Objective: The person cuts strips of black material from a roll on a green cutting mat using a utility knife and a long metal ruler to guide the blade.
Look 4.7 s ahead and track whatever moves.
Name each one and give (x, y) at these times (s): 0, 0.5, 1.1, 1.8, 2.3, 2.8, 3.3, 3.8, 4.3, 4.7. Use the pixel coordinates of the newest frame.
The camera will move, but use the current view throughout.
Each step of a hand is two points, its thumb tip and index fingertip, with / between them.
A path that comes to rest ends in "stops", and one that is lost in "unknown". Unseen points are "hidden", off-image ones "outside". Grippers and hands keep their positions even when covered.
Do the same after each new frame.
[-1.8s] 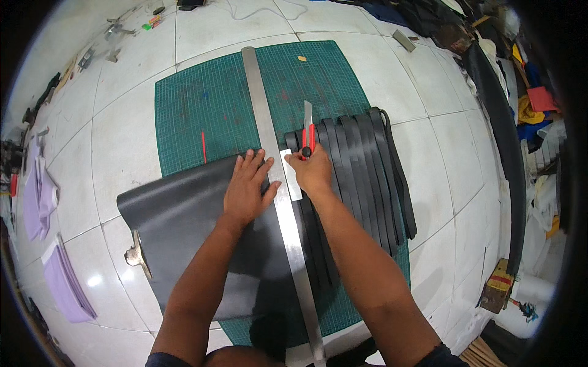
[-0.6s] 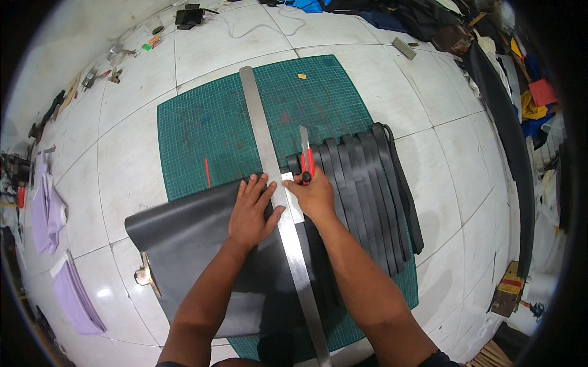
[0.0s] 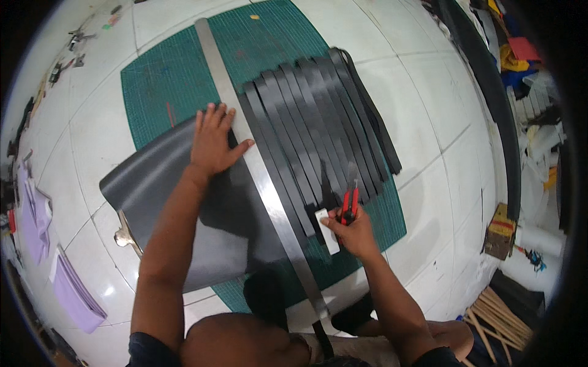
red utility knife: (351, 200) (322, 237) (319, 237) (307, 164) (248, 113) (258, 141) (318, 276) (286, 153) (246, 105) (278, 183)
long metal ruler: (260, 179) (263, 190) (262, 189) (260, 176) (260, 177) (259, 180) (267, 185) (263, 171) stops
small white spacer card: (327, 232) (310, 260) (310, 261) (328, 262) stops
left hand: (249, 144)/(231, 109) (242, 173)/(228, 107) (242, 174)/(228, 108) (251, 177)/(230, 109) stops
right hand: (322, 219)/(336, 212) (304, 252)/(316, 243) (304, 252)/(314, 241) (302, 178)/(315, 171) (245, 128)/(258, 123) (258, 162)/(270, 152) (317, 289)/(326, 282) (281, 175)/(296, 170) (243, 123)/(255, 116) (279, 204)/(287, 192)

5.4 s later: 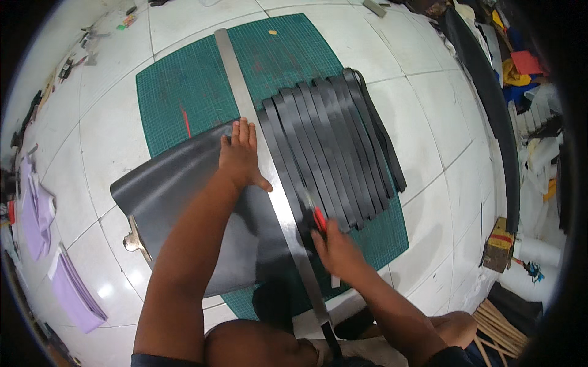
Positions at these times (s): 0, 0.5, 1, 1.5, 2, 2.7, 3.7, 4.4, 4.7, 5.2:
red utility knife: (319, 217) (267, 120) (267, 129) (318, 270) (343, 280) (329, 277) (297, 276) (298, 277) (347, 258) (368, 228)
long metal ruler: (275, 188) (279, 188) (277, 191) (277, 195) (264, 181) (271, 180) (259, 169) (256, 172) (267, 190) (267, 190)
small white spacer card: (335, 281) (335, 281) (335, 281) (335, 281) (335, 281) (335, 281) (335, 281) (335, 281) (335, 281) (346, 253)
left hand: (266, 191)/(250, 123) (268, 191)/(258, 126) (267, 189)/(253, 124) (266, 190)/(252, 123) (265, 136)/(250, 114) (191, 122)/(181, 105) (133, 224)/(132, 229) (229, 152)/(216, 132) (245, 151)/(233, 127) (244, 153)/(234, 128)
right hand: (315, 236)/(328, 230) (263, 136)/(276, 132) (268, 149)/(279, 142) (316, 286)/(326, 277) (335, 295)/(345, 290) (319, 291)/(330, 284) (297, 288)/(307, 274) (298, 289)/(306, 277) (328, 266)/(342, 263) (340, 239)/(357, 231)

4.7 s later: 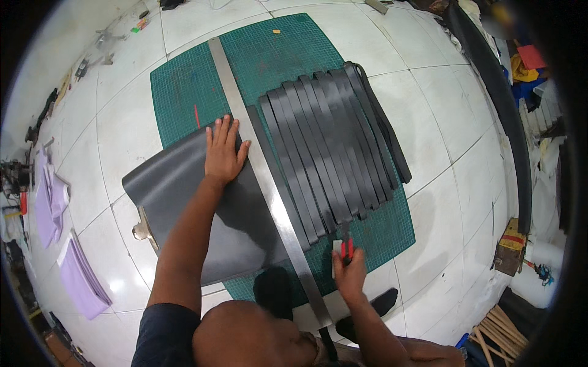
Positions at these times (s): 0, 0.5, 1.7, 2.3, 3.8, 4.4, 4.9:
red utility knife: (346, 249) (366, 217) (268, 102) (335, 189) (344, 214) (252, 120) (249, 121)
long metal ruler: (267, 183) (267, 183) (255, 155) (264, 186) stops
small white spacer card: (337, 257) (340, 239) (256, 131) (311, 221) (328, 269) stops
left hand: (245, 142)/(234, 120) (244, 144)/(235, 121) (249, 150)/(238, 125) (248, 149)/(233, 120) (252, 180)/(233, 121) stops
right hand: (327, 257)/(341, 254) (338, 227)/(355, 221) (252, 123)/(270, 115) (312, 209)/(324, 199) (333, 224)/(347, 216) (251, 136)/(262, 132) (249, 142)/(260, 135)

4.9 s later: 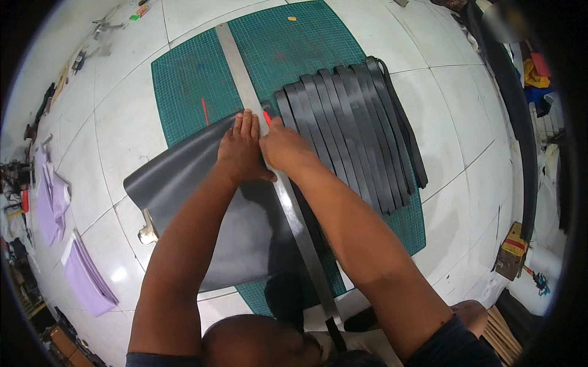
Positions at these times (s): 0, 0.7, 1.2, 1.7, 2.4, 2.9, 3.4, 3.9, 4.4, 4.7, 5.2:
red utility knife: (267, 118) (331, 282) (297, 146) (269, 112) (332, 280) (309, 161) (267, 115) (307, 219) (346, 281) (361, 266) (351, 268)
black strip: hidden hidden hidden hidden hidden hidden hidden hidden (301, 183) (290, 180) (284, 180)
left hand: (270, 179)/(255, 117) (271, 178)/(254, 113) (275, 181)/(256, 116) (273, 180)/(257, 117) (271, 179)/(254, 113) (275, 181)/(257, 116) (273, 180)/(257, 120) (268, 180)/(251, 115) (272, 172)/(251, 113) (265, 111)/(253, 101) (262, 110)/(256, 104)
right hand: (267, 141)/(278, 134) (330, 295)/(341, 290) (292, 164)/(306, 160) (264, 131)/(277, 126) (330, 295)/(341, 290) (303, 182)/(316, 178) (262, 130)/(277, 124) (304, 238)/(315, 229) (342, 294)/(354, 289) (352, 279)/(361, 276) (343, 284)/(352, 277)

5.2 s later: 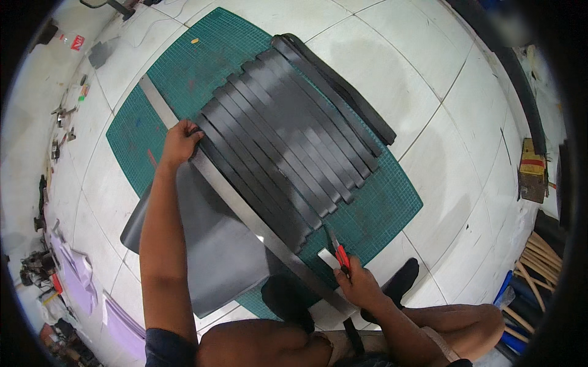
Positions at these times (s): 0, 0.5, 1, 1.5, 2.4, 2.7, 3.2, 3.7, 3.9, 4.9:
red utility knife: (341, 255) (258, 212) (250, 199) (238, 185) (400, 268) (444, 274) (428, 260) (379, 311) (375, 325) (395, 132)
black strip: (243, 191) (241, 183) (238, 177) (234, 171) (241, 196) stops
left hand: (201, 135)/(195, 131) (204, 133)/(199, 126) (205, 132)/(200, 125) (206, 131)/(201, 125) (196, 132)/(189, 124) (177, 147)/(173, 147) (170, 263)/(175, 266) (239, 303)/(218, 290) (238, 289)/(219, 273) (285, 307)/(282, 296)
right hand: (336, 274)/(346, 264) (263, 232)/(272, 220) (253, 217)/(263, 207) (243, 205)/(252, 194) (392, 295)/(404, 277) (435, 302)/(445, 284) (433, 296)/(434, 268) (402, 333)/(401, 310) (404, 348)/(400, 317) (395, 148)/(398, 138)

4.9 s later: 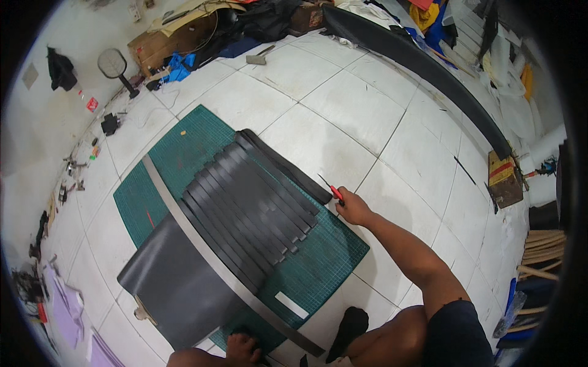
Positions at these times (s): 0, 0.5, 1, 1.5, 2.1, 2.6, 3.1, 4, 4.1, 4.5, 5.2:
red utility knife: (335, 193) (335, 188) (327, 192) (332, 195) (335, 201) (313, 210) (294, 202) (307, 218) (304, 222) (299, 225) (289, 233)
black strip: (277, 177) (277, 177) (277, 177) (277, 177) (277, 177) (272, 175) (249, 171) (278, 174) stops
right hand: (337, 206)/(339, 197) (330, 208)/(334, 192) (325, 201)/(331, 193) (329, 201)/(335, 193) (327, 207)/(334, 197) (313, 217)/(319, 207) (310, 216)/(318, 204) (304, 231)/(312, 215) (302, 234)/(309, 217) (300, 237)/(305, 221) (292, 245)/(295, 228)

